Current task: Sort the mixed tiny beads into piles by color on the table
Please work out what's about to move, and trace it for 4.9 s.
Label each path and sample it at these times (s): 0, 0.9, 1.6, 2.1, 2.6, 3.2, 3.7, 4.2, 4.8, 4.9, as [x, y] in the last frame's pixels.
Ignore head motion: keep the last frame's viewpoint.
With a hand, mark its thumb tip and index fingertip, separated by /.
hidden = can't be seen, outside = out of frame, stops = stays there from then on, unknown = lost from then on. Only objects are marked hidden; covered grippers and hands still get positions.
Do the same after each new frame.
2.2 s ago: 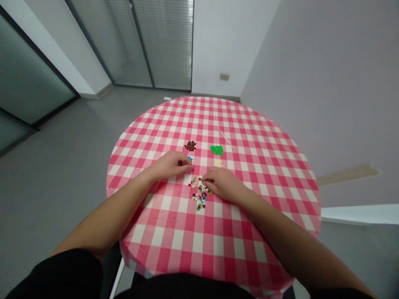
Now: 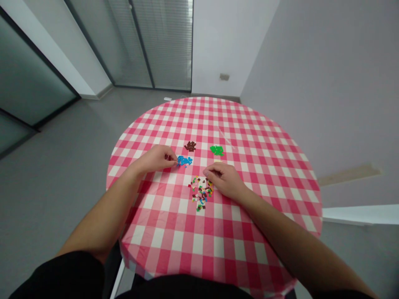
tiny green bead: hidden hidden hidden [201, 179] [217, 161] [227, 156] [224, 158] stops
left hand: [176, 162]/[176, 164] [180, 168]/[180, 169] [191, 176]/[188, 178] [193, 173]/[190, 177] stops
right hand: [205, 172]/[205, 177] [206, 173]/[205, 178] [201, 188]/[199, 191] [203, 179]/[201, 181] [218, 162]/[217, 156] [229, 158]/[227, 155] stops

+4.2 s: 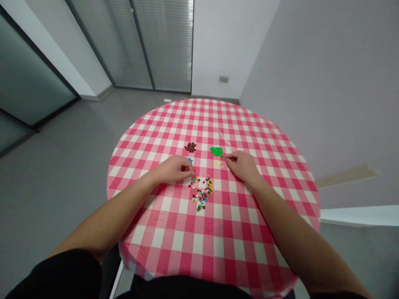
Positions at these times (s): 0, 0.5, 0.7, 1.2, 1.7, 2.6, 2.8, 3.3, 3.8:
tiny green bead: hidden hidden hidden hidden [194, 181] [196, 180] [196, 179] [200, 170] [203, 173]
right hand: [227, 159]/[224, 158] [226, 158]/[224, 157] [227, 159]/[224, 157] [231, 164]/[226, 164] [229, 162]/[223, 156] [228, 161]/[223, 156] [228, 160]/[223, 155] [214, 165]/[213, 166] [205, 175]/[202, 174]

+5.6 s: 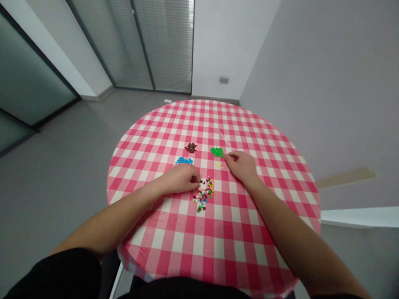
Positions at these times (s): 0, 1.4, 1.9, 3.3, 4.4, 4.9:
tiny green bead: hidden [204, 171] [203, 172] [227, 158] hidden hidden
right hand: [226, 156]/[225, 158] [206, 173]/[205, 174] [205, 174]/[204, 174] [228, 157]/[228, 159] [215, 199]/[209, 200] [208, 194]/[206, 196]

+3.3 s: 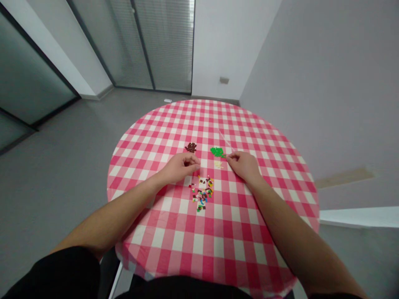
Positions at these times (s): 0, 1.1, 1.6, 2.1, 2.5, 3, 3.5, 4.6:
tiny green bead: hidden hidden hidden [211, 172] [207, 174] [207, 174] [207, 172] [220, 160]
left hand: [200, 167]/[198, 167] [194, 204]/[190, 194] [198, 196]/[191, 192] [204, 177]/[204, 179] [205, 175]/[208, 175] [205, 175]/[207, 177] [205, 173]/[205, 175] [203, 168]/[205, 173]
right hand: [228, 157]/[228, 159] [215, 198]/[209, 199] [207, 193]/[205, 195] [210, 175]/[211, 169] [206, 177]/[211, 171] [206, 177]/[211, 171] [207, 175]/[210, 170] [222, 162]/[221, 162]

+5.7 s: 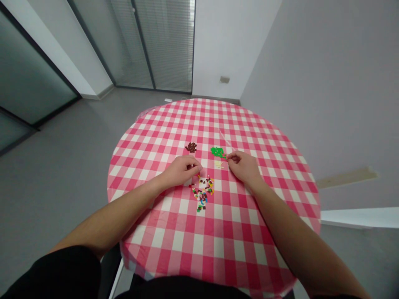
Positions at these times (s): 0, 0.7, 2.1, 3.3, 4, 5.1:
tiny green bead: hidden hidden [205, 175] [228, 159] [226, 159] hidden
left hand: [201, 167]/[202, 173] [195, 190]/[198, 193] [204, 176]/[204, 176] [202, 167]/[201, 173] [201, 168]/[200, 173] [191, 195]/[192, 198]
right hand: [230, 161]/[227, 159] [215, 172]/[210, 172] [206, 176]/[205, 179] [230, 161]/[228, 161] [230, 162]/[227, 161] [208, 202]/[202, 204]

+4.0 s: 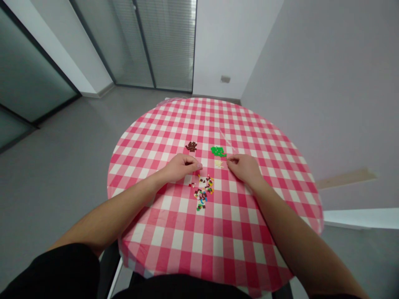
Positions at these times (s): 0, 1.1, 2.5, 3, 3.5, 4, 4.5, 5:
tiny green bead: hidden hidden [199, 198] [198, 197] [203, 184] [209, 171] [227, 155] [226, 156]
left hand: [202, 167]/[200, 172] [191, 194]/[192, 197] [193, 197]/[196, 192] [193, 188]/[196, 191] stops
right hand: [230, 161]/[227, 161] [208, 202]/[202, 203] [211, 186]/[206, 189] [203, 198]/[200, 200] [198, 196]/[200, 201] [212, 173]/[210, 175] [230, 158]/[229, 152] [230, 160]/[225, 155]

